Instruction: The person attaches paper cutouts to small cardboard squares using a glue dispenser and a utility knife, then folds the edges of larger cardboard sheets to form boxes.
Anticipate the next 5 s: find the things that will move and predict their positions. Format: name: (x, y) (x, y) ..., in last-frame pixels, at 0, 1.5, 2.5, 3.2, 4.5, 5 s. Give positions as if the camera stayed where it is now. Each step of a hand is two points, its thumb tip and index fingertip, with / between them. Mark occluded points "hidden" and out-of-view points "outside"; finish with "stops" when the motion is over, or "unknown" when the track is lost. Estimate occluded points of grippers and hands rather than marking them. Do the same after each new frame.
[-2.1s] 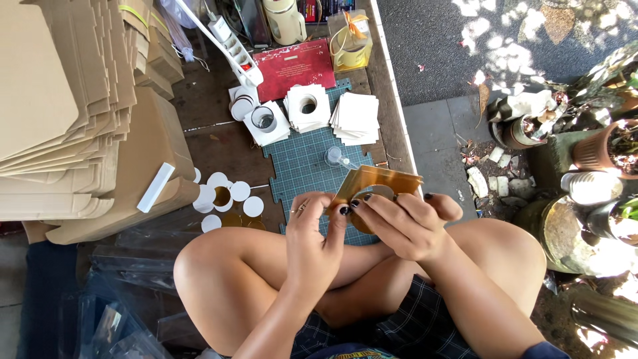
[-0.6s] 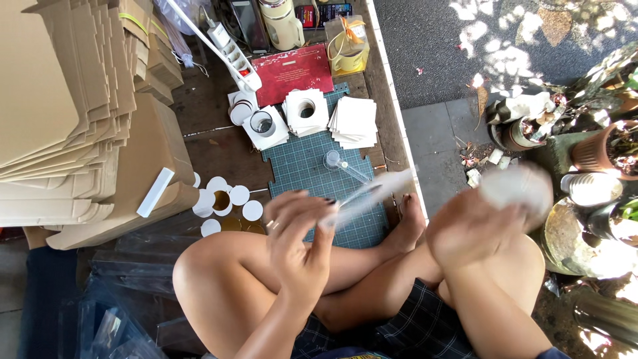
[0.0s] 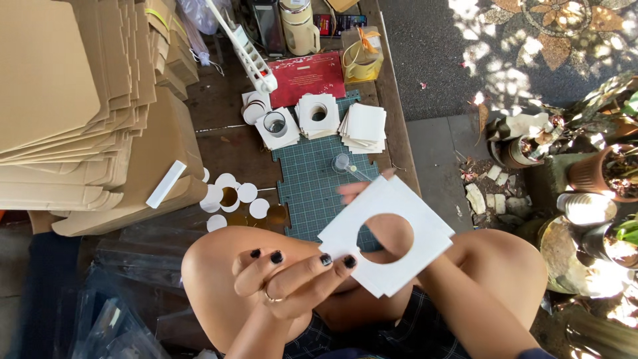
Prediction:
white and gold card with round hole: (386, 237) (383, 178) (315, 119) stops
white square card with notched corners: (366, 123) (366, 123) (366, 123) (377, 126) (326, 199) (331, 193)
clear plastic circle cutter: (350, 168) (350, 168) (350, 168) (358, 172) (352, 173) (358, 180)
left hand: (363, 265)/(353, 265) (364, 184)/(368, 181) (299, 130)/(295, 123) (358, 155)/(376, 111) (322, 228)/(312, 190) (325, 218)/(323, 178)
right hand: (389, 176)/(347, 187) (420, 167)/(418, 169) (398, 148)/(396, 142) (370, 192)/(368, 186) (363, 195)/(366, 191) (367, 208)/(372, 201)

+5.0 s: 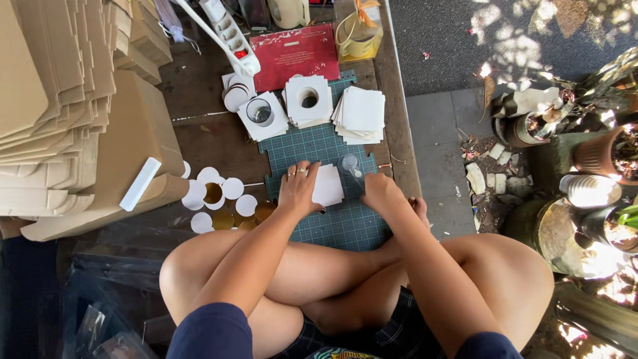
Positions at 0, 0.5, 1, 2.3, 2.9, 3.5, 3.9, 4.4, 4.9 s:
clear plastic circle cutter: (355, 171) (356, 171) (361, 171) (334, 195) (329, 196) stops
left hand: (320, 209)/(317, 166) (323, 206)/(324, 168) (319, 209)/(315, 166) (317, 193)/(318, 169) (317, 193)/(318, 173) (315, 188)/(316, 175) stops
right hand: (364, 197)/(370, 189) (365, 195)/(375, 188) (370, 190)/(380, 184) (353, 217)/(356, 212) (348, 217)/(360, 219) (346, 214)/(358, 220) (343, 216)/(357, 219) (339, 218)/(350, 207) (346, 215)/(350, 203)

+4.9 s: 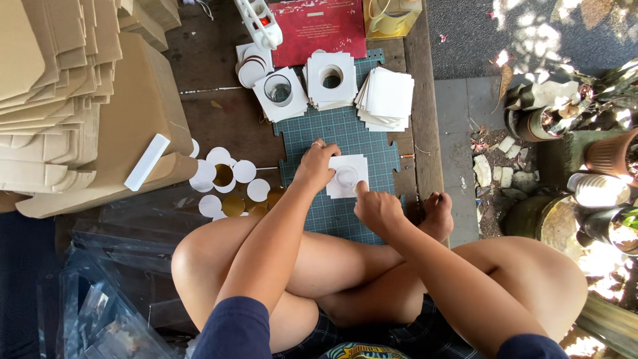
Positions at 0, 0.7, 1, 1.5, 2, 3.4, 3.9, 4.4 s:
left hand: (331, 172)/(336, 158) (327, 173)/(335, 158) (326, 173)/(335, 158) (328, 175)/(336, 160) (329, 176)/(335, 160) (324, 166)/(304, 131) (324, 169)/(297, 133) (323, 172)/(331, 145)

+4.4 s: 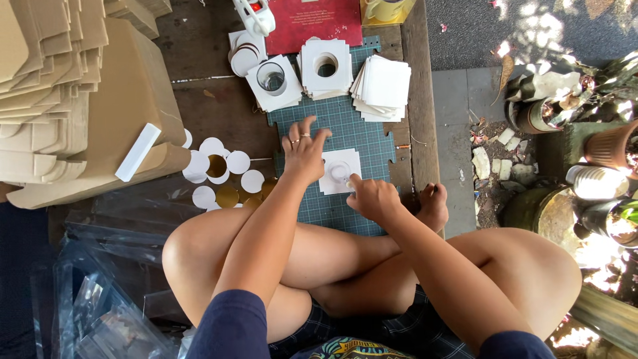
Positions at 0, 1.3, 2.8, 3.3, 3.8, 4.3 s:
clear plastic circle cutter: (345, 178) hidden (360, 195) (369, 190) (371, 167) (374, 157)
left hand: (319, 162)/(327, 135) (342, 136)/(323, 118) (356, 140)/(343, 112) (361, 141)/(353, 111) (364, 144)/(360, 114) (371, 160)/(371, 123)
right hand: (354, 195)/(356, 186) (355, 197)/(358, 185) (361, 219)/(359, 156) (369, 209)/(368, 160) (373, 177)/(370, 156) (380, 173)/(372, 146)

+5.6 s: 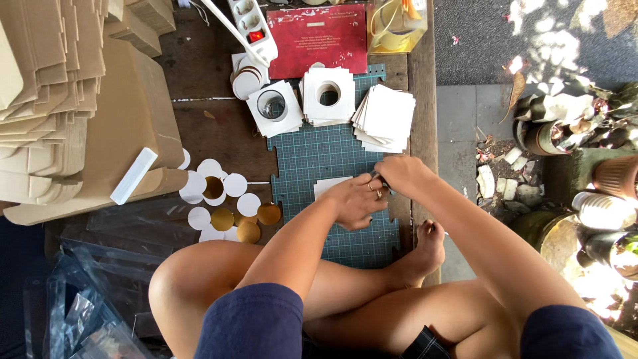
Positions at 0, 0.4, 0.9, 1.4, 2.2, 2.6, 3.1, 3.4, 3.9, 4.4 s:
clear plastic circle cutter: (377, 177) (371, 173) (361, 171) (351, 165) (336, 168) (329, 170) (313, 177) (305, 187) stops
left hand: (371, 219)/(378, 205) (369, 222)/(372, 206) (368, 223)/(369, 208) (371, 222)/(371, 209) (369, 222)/(353, 215) (367, 221)/(355, 211) (367, 221)/(358, 206) (372, 200)/(361, 196) (357, 174)/(359, 189) (375, 210)/(382, 194)
right hand: (388, 174)/(387, 178) (385, 176)/(386, 177) (374, 168)/(377, 164) (356, 161)/(363, 158) (341, 160)/(349, 160) (328, 158)/(337, 161) (309, 165)/(313, 166) (297, 177)/(302, 181) (320, 166)/(313, 168) (326, 255)/(324, 253)

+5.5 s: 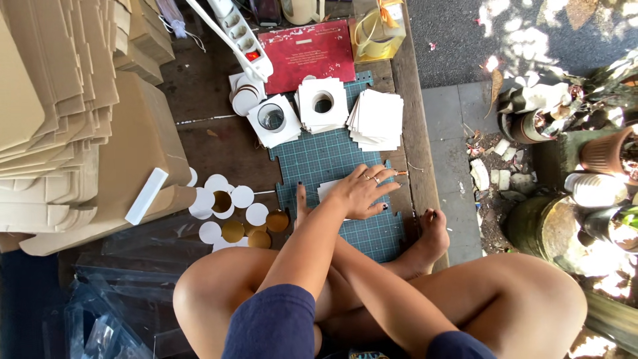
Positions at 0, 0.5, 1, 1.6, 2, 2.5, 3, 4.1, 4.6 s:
white square card with notched corners: (329, 191) (329, 191) (329, 191) (329, 191) (329, 191) (329, 191) (329, 191) (358, 201) (370, 188)
clear plastic circle cutter: (310, 204) (327, 214) (345, 225) (361, 227) (393, 184) (385, 192) (352, 196) (369, 189) (375, 178)
left hand: (382, 205)/(395, 186) (382, 207)/(398, 186) (382, 206)/(402, 185) (384, 205)/(403, 183) (384, 204)/(401, 180) (382, 201)/(396, 174) (342, 163)/(336, 149) (337, 192)/(333, 165) (343, 178)/(344, 153)
right hand: (377, 263)/(365, 253) (342, 253)/(328, 244) (350, 249)/(331, 244) (391, 221)/(364, 236) (402, 187)/(417, 195) (399, 199)/(399, 201) (377, 191)/(374, 190) (407, 188)/(392, 185) (407, 167)/(392, 163)

